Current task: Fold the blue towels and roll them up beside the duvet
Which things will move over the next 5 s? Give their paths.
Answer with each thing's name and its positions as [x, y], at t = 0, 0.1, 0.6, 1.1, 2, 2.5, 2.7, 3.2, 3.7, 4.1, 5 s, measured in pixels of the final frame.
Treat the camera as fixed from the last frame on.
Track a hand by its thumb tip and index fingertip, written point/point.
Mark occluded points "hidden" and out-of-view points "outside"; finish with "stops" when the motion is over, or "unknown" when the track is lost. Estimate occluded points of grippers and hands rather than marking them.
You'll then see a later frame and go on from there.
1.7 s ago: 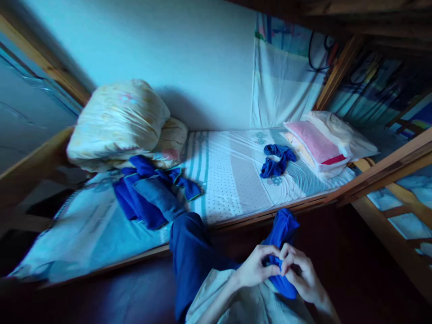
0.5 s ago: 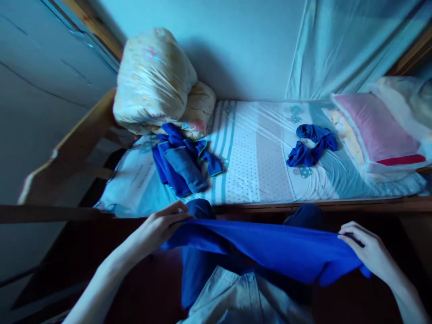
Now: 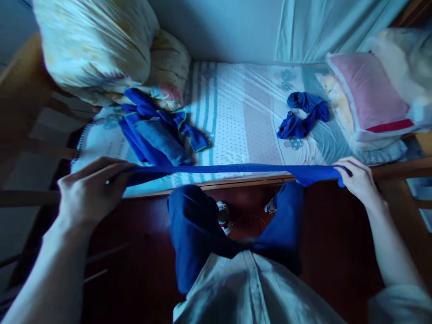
blue towel with white tag: [233, 169] [229, 173] [235, 201] [251, 152] [258, 158] [250, 162] [250, 162] [249, 161] [251, 166] [252, 167] [251, 149]
crumpled blue towel: [303, 115] [303, 115] [303, 115] [303, 115] [303, 115] [301, 115] [301, 117] [307, 109] stops
left hand: [129, 168]/[137, 170] [98, 179]/[112, 180] [79, 205]/[87, 201] [167, 141]/[165, 143] [222, 154]/[222, 149] [194, 154]/[194, 146] [204, 156]/[203, 145] [217, 141]/[217, 140] [209, 142]/[208, 143] [209, 142]/[207, 143] [203, 127]/[199, 126]
right hand: [337, 165]/[331, 169] [349, 169]/[339, 170] [369, 180]/[361, 177] [340, 136]/[335, 135] [299, 173]/[294, 168] [290, 130]/[303, 124] [291, 130]/[295, 124] [299, 143]/[298, 139] unknown

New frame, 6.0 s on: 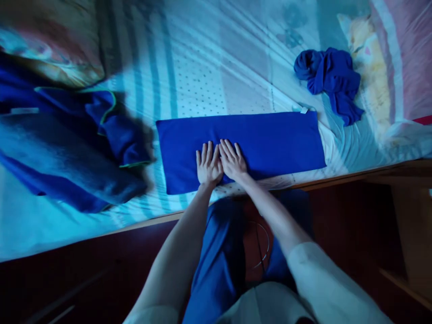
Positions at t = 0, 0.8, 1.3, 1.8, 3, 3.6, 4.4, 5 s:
blue towel with white tag: [242, 148] [238, 152] [252, 146] [257, 146] [261, 149] [245, 149] [234, 154] [235, 154]
left hand: [225, 159]/[219, 142] [222, 159]/[218, 143] [221, 157]/[219, 141] [220, 157]/[219, 142] [174, 129]/[167, 116] [220, 166]/[217, 149] stops
right hand: [219, 157]/[213, 138] [293, 144]/[296, 131] [282, 142]/[289, 130] [248, 163]/[249, 148] [247, 164]/[248, 149] [248, 163]/[248, 149] [272, 133]/[272, 121] [306, 116]/[314, 109]

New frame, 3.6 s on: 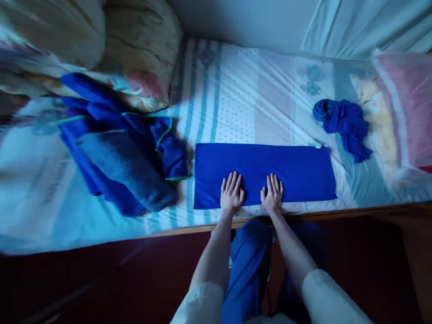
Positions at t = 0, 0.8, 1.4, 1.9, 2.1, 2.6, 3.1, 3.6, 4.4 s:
blue towel with white tag: [263, 174] [253, 177] [253, 176] [254, 174] [254, 175] [253, 175] [260, 176] [277, 173] [280, 175]
left hand: [242, 188]/[242, 173] [242, 190]/[242, 174] [242, 189]/[242, 174] [243, 189]/[241, 173] [243, 190]/[242, 174] [244, 190]/[241, 173] [244, 189]/[242, 174] [260, 177]/[260, 165] [274, 146]/[274, 147]
right hand: [266, 188]/[267, 176] [289, 164]/[290, 153] [320, 152]/[327, 146] [290, 202]/[288, 199] [277, 206]/[276, 210] [269, 194]/[272, 207] [270, 191]/[270, 205] [268, 195]/[268, 207] [269, 196]/[269, 207]

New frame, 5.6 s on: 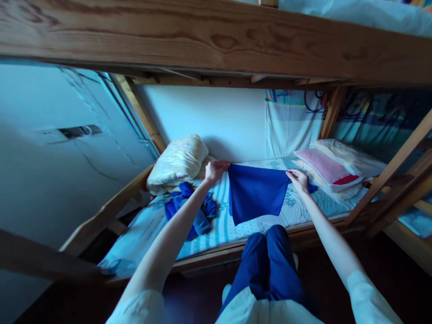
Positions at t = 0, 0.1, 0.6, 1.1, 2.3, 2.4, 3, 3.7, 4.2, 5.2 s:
blue towel with white tag: [258, 191] [258, 191] [258, 201] [252, 193] [254, 207] [255, 207] stops
left hand: [230, 164]/[228, 164] [230, 164]/[227, 164] [225, 185]/[223, 185] [232, 172]/[230, 175] [239, 223]/[235, 224] [238, 225]/[235, 225] [239, 222]/[238, 223] [240, 197]/[240, 198] [240, 197]/[240, 197] [252, 209]/[249, 204]
right hand: [285, 171]/[286, 171] [284, 171]/[285, 171] [284, 185]/[284, 183] [268, 173]/[271, 173] [274, 221]/[278, 220] [274, 222]/[279, 221] [273, 221]/[273, 220] [266, 197]/[267, 196] [267, 197]/[267, 195] [257, 208]/[258, 201]

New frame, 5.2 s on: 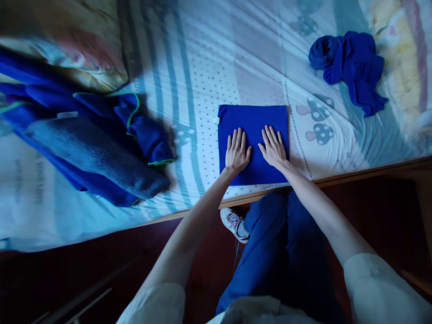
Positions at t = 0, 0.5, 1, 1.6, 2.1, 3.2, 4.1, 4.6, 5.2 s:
blue towel with white tag: [254, 144] [255, 147] [257, 145] [255, 154] [255, 151] [254, 153] [254, 151] [254, 162] [253, 160]
left hand: [251, 144]/[245, 129] [234, 181]/[230, 166] [228, 182]/[238, 171] [220, 191]/[232, 184] [225, 171]/[223, 172] [221, 177]/[218, 173] [229, 178]/[234, 168] [229, 195]/[236, 182] [224, 181]/[220, 183]
right hand: [259, 140]/[262, 124] [275, 161]/[277, 148] [287, 182]/[277, 173] [290, 181]/[281, 177] [280, 164]/[282, 164] [289, 164]/[290, 165] [281, 173]/[274, 169] [285, 181]/[277, 178] [282, 169]/[283, 167]

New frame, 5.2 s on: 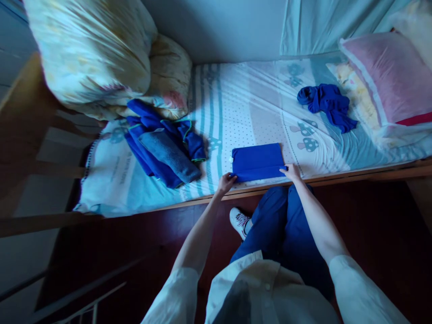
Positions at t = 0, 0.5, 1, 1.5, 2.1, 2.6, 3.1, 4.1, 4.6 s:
left hand: [236, 177]/[234, 180] [234, 177]/[232, 177] [232, 178]/[229, 171] [242, 184]/[245, 171] [241, 181]/[245, 174] [237, 185]/[246, 176] [235, 180]/[236, 175] [233, 176]/[231, 177] [240, 180]/[240, 170]
right hand: [280, 170]/[281, 169] [282, 173]/[283, 173] [282, 169]/[278, 163] [275, 177]/[269, 171] [276, 176]/[271, 173] [278, 179]/[273, 173] [279, 173]/[277, 168] [280, 169]/[281, 168] [275, 168]/[273, 163]

